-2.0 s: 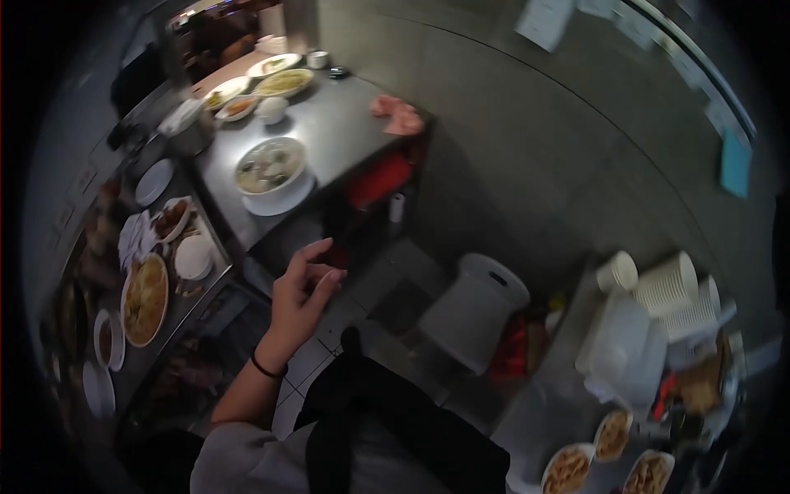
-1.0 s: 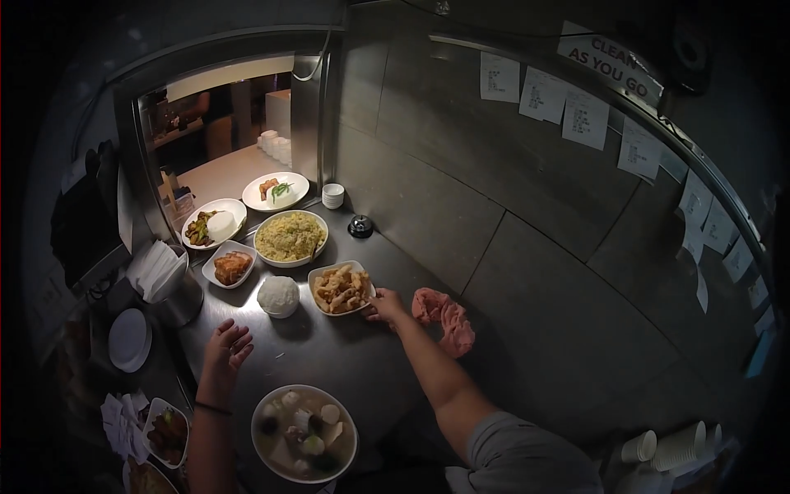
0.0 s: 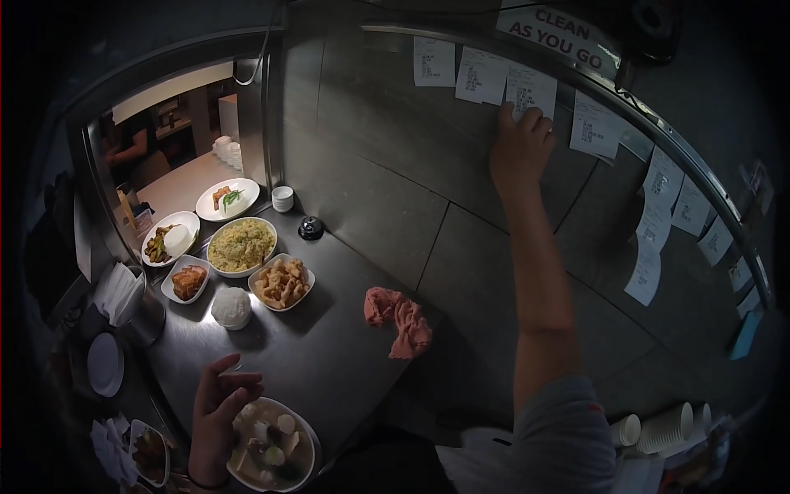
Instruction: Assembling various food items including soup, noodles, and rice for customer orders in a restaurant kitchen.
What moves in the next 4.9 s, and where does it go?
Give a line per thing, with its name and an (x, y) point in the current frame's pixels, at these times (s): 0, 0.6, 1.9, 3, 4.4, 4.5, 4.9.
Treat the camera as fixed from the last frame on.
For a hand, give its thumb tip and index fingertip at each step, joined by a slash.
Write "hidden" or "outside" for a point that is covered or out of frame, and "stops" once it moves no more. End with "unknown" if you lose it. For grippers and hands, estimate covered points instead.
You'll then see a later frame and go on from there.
bowl of pale tofu soup on a saucer: (270, 447) (270, 447) (269, 434) (312, 382) (351, 320) stops
left hand: (247, 394)/(238, 359) (204, 437)/(197, 412) (238, 462)/(234, 448) (272, 407)/(268, 393) (271, 414)/(257, 399) (224, 479)/(214, 466) unknown
right hand: (505, 132)/(522, 105) (553, 172)/(586, 147) (304, 401)/(292, 393) (348, 356)/(332, 348) (399, 261)/(395, 252) (332, 311)/(328, 302) (155, 493)/(161, 493)

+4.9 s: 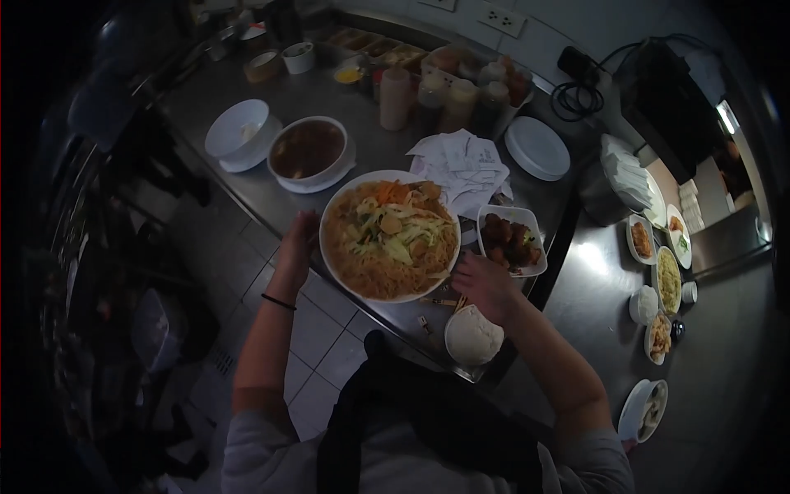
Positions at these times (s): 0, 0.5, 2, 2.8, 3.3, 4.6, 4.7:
large plate of stir-fried noodles: (390, 236) (383, 238) hidden hidden hidden (570, 327) (570, 327)
bowl of dark brown soup on a saucer: (307, 151) (307, 151) (325, 161) (316, 161) stops
yellow rectangular tub of chopped scallions: hidden hidden (339, 30) (345, 36) (276, 57) (242, 101) (240, 102)
left hand: (300, 215)/(312, 211) (298, 205)/(331, 199) (289, 172)/(293, 170) (280, 180)/(282, 177) (284, 68)/(291, 69) (273, 123)/(274, 124) (271, 124)/(273, 125)
right hand: (473, 257)/(457, 254) (476, 235)/(441, 231) (400, 136)/(400, 143) (363, 42)/(366, 41) (332, 89)/(319, 84) (273, 108)/(292, 96) (270, 109)/(289, 97)

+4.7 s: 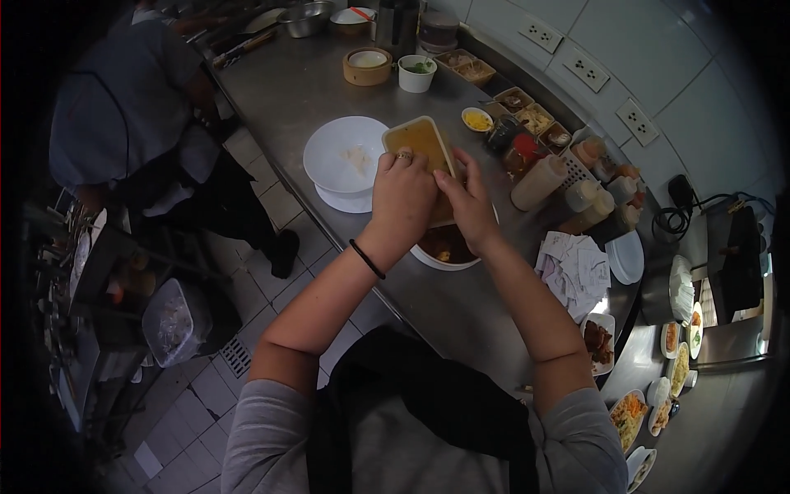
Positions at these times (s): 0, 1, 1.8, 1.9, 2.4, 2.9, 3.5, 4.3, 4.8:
bowl of dark brown soup on a saucer: (448, 242) (448, 242) (448, 242) (448, 242) (448, 242) (448, 242) (448, 242) (443, 227) (559, 343)
yellow rectangular tub of chopped scallions: (422, 162) (447, 172) (481, 163) (485, 163) (477, 165) (493, 93) (488, 80) (514, 85) hidden
left hand: (428, 186)/(426, 185) (162, 222)/(159, 219) (145, 242)/(125, 243) (149, 231)/(128, 232) (158, 215)/(138, 212) (169, 224)/(166, 220) (370, 253)/(376, 232) (394, 198)/(400, 188) (550, 311)/(547, 281)
right hand: (440, 173)/(451, 154) (468, 167)/(463, 160) (481, 176)/(517, 149) (486, 175)/(524, 150) (481, 183)/(515, 154) (508, 101)/(495, 110) (501, 77)/(504, 85) (491, 229)/(478, 222) (585, 330)/(570, 314)

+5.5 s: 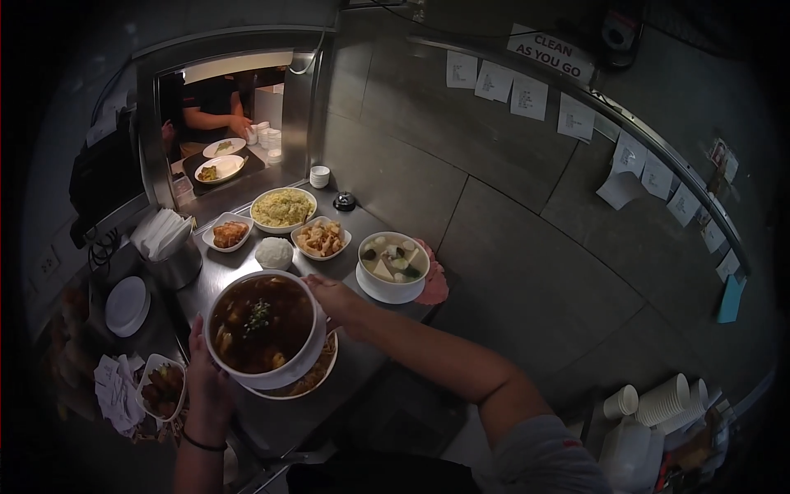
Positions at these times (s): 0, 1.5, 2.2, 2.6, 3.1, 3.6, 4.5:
bowl of dark brown soup on a saucer: (262, 325) (270, 173) (274, 168) (274, 168) (268, 160) (251, 150) (257, 168)
left hand: (198, 336)/(203, 316) (239, 177)/(231, 185) (253, 170)/(247, 188) (256, 173)/(246, 195) (252, 165)/(240, 194) (246, 157)/(232, 186) (249, 204)/(232, 220)
right hand: (307, 279)/(295, 283) (292, 154)/(283, 163) (285, 148)/(276, 161) (282, 147)/(271, 161) (275, 140)/(265, 156) (288, 136)/(272, 146) (282, 143)/(285, 158)

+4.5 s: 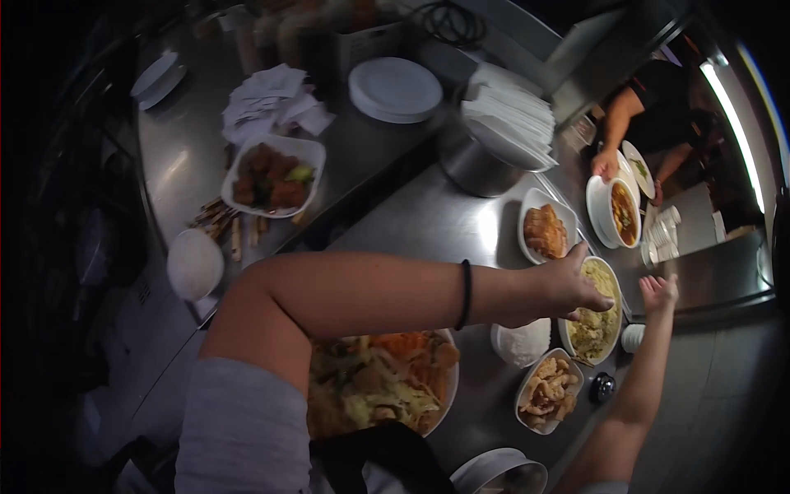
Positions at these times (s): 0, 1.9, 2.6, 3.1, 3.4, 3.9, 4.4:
square white dish of dark glazed meat: (273, 175) (273, 175) (273, 175) (301, 171) (405, 219) (432, 242) (432, 242)
small bowl of white rice: (195, 263) (195, 263) (195, 270) (202, 266) (229, 291) (241, 328) (243, 328)
left hand: (607, 300)/(573, 247) (198, 147)/(175, 94) (201, 302)/(203, 219) (204, 298)/(211, 221) (224, 319)/(239, 235) (228, 349)/(239, 284) (239, 253)/(256, 198)

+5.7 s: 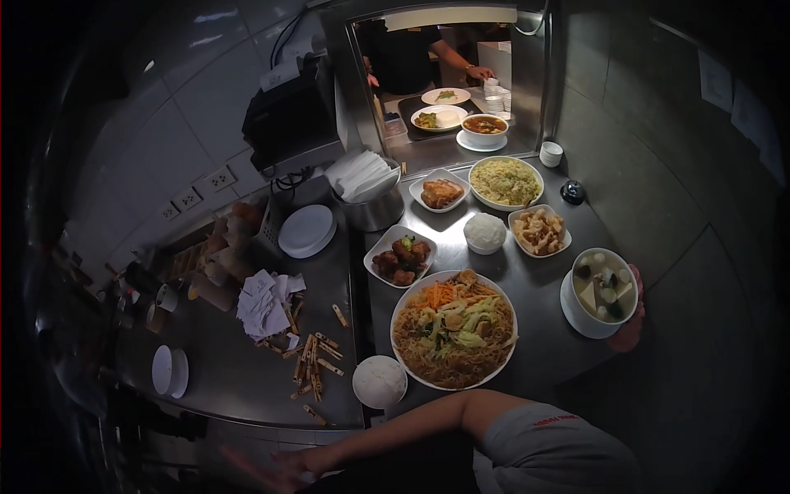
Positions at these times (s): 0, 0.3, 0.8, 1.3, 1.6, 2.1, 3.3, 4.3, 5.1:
left hand: (248, 474)/(211, 454) (219, 482)/(194, 445) (257, 354)/(267, 322) (296, 340)/(285, 307) (292, 348)/(285, 313) (286, 344)/(285, 315) (283, 345)/(286, 316) (445, 393)/(470, 349) outside
right hand: (279, 478)/(273, 469) outside/(241, 460) (686, 253)/(712, 227) unknown

